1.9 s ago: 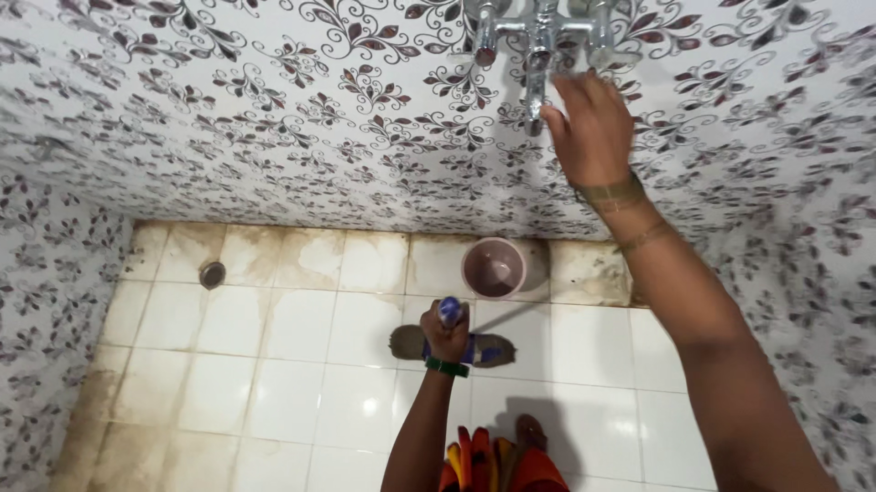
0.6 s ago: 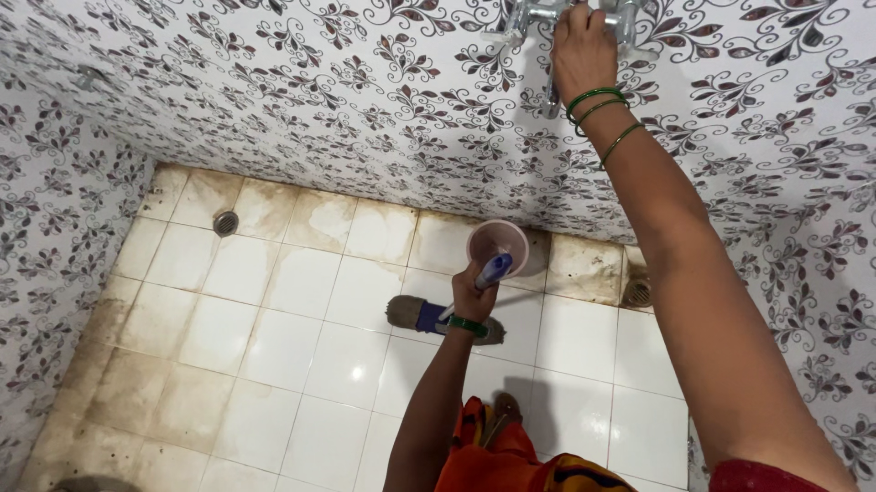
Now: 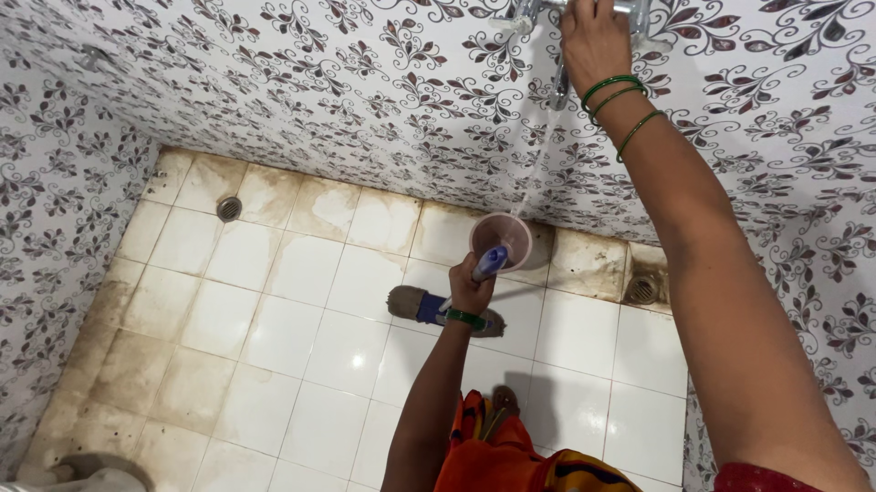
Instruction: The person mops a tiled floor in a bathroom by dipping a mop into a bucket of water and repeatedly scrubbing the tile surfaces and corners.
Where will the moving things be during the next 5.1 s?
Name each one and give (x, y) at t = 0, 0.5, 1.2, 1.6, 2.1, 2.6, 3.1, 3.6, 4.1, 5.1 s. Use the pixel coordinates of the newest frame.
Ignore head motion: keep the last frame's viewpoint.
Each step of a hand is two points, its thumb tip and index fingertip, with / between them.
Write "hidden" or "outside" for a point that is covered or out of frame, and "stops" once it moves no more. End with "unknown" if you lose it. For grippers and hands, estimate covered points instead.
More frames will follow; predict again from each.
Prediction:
flat mop with blue head and grey handle: (446, 307) (445, 308) (442, 352) (425, 413) outside outside outside outside outside (567, 353)
left hand: (491, 267)/(479, 272) (492, 271)/(480, 276) (506, 352)/(494, 346) (462, 423)/(457, 438) outside outside outside outside outside (637, 368)/(619, 370)
right hand: (575, 32)/(578, 11) (573, 27)/outside (481, 369)/(485, 361) outside outside outside outside outside outside (650, 483)/(634, 477)

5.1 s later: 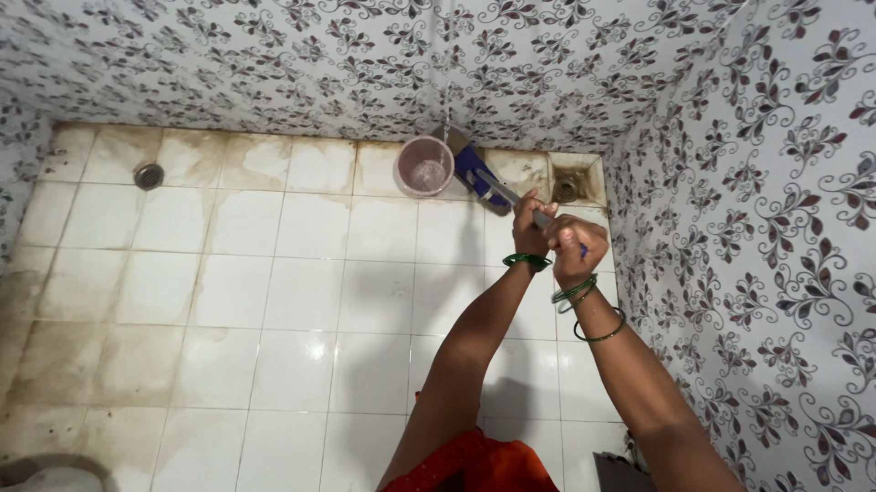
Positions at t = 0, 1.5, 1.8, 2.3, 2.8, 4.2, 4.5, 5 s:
flat mop with blue head and grey handle: (494, 184) (499, 221) (494, 199) (487, 170) (483, 211) (342, 169) (358, 164) (388, 171)
left hand: (556, 207)/(542, 214) (561, 234)/(555, 234) (551, 208)/(537, 216) (539, 191)/(527, 193) (540, 222)/(527, 222) (387, 234)/(379, 212) (395, 221)/(378, 199) (412, 219)/(407, 216)
right hand: (565, 226)/(557, 246) (583, 232)/(568, 251) (550, 206)/(540, 224) (534, 183)/(530, 204) (538, 231)/(538, 253) (380, 269)/(403, 271) (390, 262)/(413, 265) (388, 270)/(404, 280)

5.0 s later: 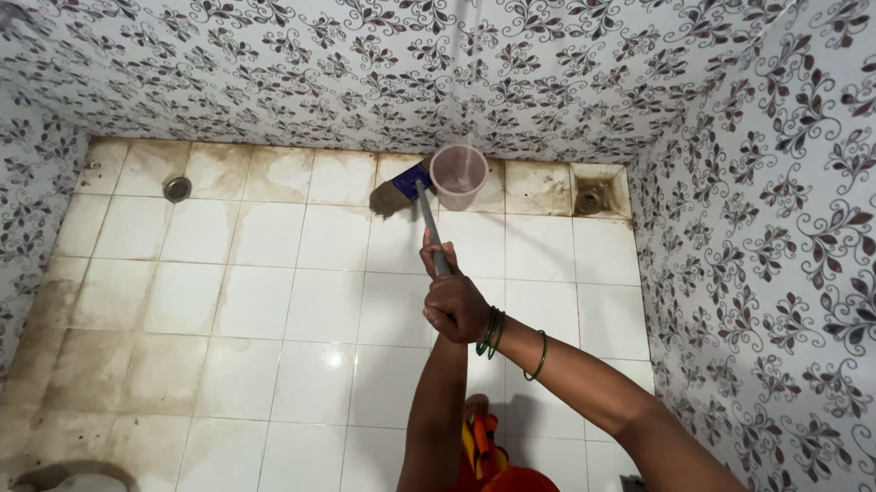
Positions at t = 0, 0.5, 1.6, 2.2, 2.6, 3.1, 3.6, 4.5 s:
flat mop with blue head and grey handle: (423, 201) (415, 230) outside (555, 395) (578, 486) outside outside outside
left hand: (447, 245)/(441, 243) (441, 262)/(438, 266) outside (544, 454)/(554, 458) outside outside outside outside
right hand: (427, 310)/(443, 320) (438, 333)/(452, 336) outside outside outside outside outside outside

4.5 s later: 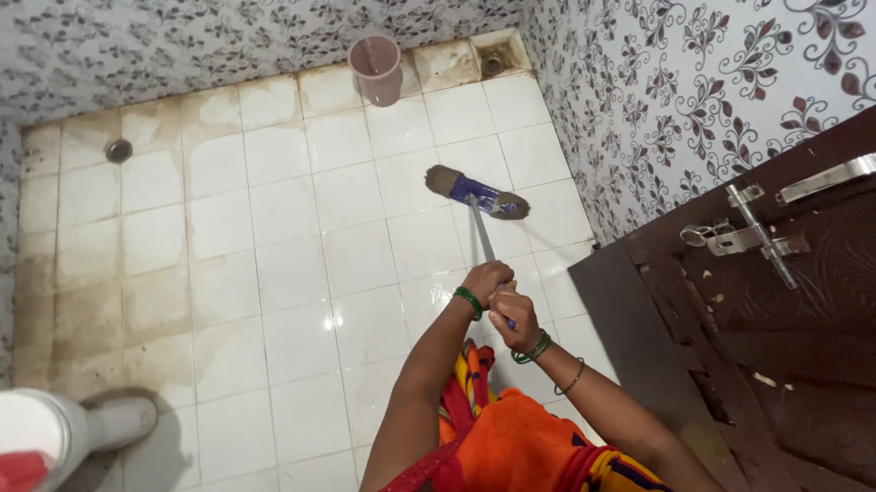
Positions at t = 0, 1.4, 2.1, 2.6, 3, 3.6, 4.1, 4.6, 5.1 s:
flat mop with blue head and grey handle: (478, 219) (429, 247) (473, 326) (623, 435) (625, 405) outside (562, 406) (590, 462) outside
left hand: (514, 281)/(506, 283) (503, 298)/(498, 299) (563, 341)/(556, 352) (714, 459)/(698, 465) (684, 457)/(679, 454) outside (634, 484)/(623, 480) outside outside
right hand: (493, 310)/(502, 318) (510, 318)/(505, 323) (588, 387)/(596, 399) outside outside outside outside outside outside

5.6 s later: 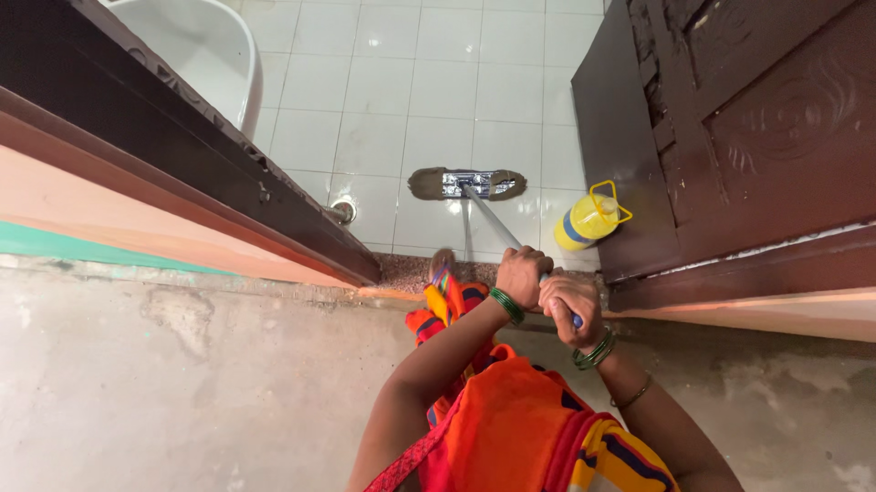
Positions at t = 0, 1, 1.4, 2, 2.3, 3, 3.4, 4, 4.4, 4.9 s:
flat mop with blue head and grey handle: (480, 205) (444, 154) (474, 248) (418, 222) (369, 158) (404, 205) (478, 278) (456, 204) (438, 158) (461, 218)
left hand: (557, 272)/(545, 274) (508, 242)/(498, 244) (572, 299)/(560, 300) (501, 281)/(493, 283) (436, 230)/(432, 231) (495, 277)/(486, 279) (577, 335)/(560, 330) (526, 291)/(513, 289) (478, 255)/(469, 254) (532, 286)/(521, 288)
right hand: (552, 296)/(553, 311) (487, 270)/(490, 275) (586, 345)/(585, 354) (494, 319)/(495, 325) (413, 258)/(415, 256) (485, 315)/(488, 318) (575, 375)/(578, 393) (512, 317)/(511, 327) (445, 280)/(452, 282) (516, 333)/(517, 334)

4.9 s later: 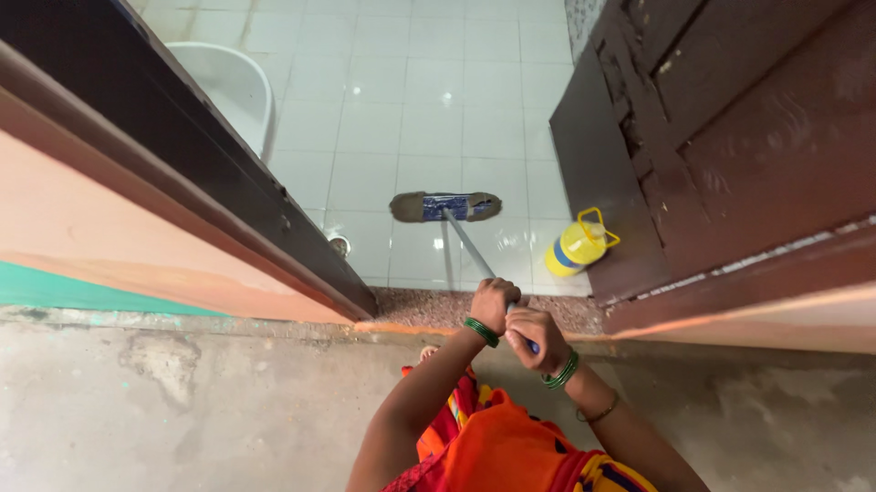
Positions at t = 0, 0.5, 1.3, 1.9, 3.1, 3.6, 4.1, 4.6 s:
flat mop with blue head and grey handle: (460, 232) (496, 310) (444, 198) (474, 267) (443, 207) (476, 269) (486, 266) (458, 184)
left hand: (526, 300)/(515, 303) (585, 360)/(572, 354) (483, 294)/(474, 293) (568, 326)/(554, 324) (499, 297)/(488, 299) (563, 330)/(549, 336) (574, 344)/(562, 337) (500, 276)/(491, 276)
right hand: (512, 335)/(513, 337) (601, 383)/(601, 409) (455, 315)/(460, 318) (570, 335)/(574, 360) (477, 325)/(483, 327) (561, 363)/(567, 378) (589, 359)/(581, 375) (475, 282)/(477, 285)

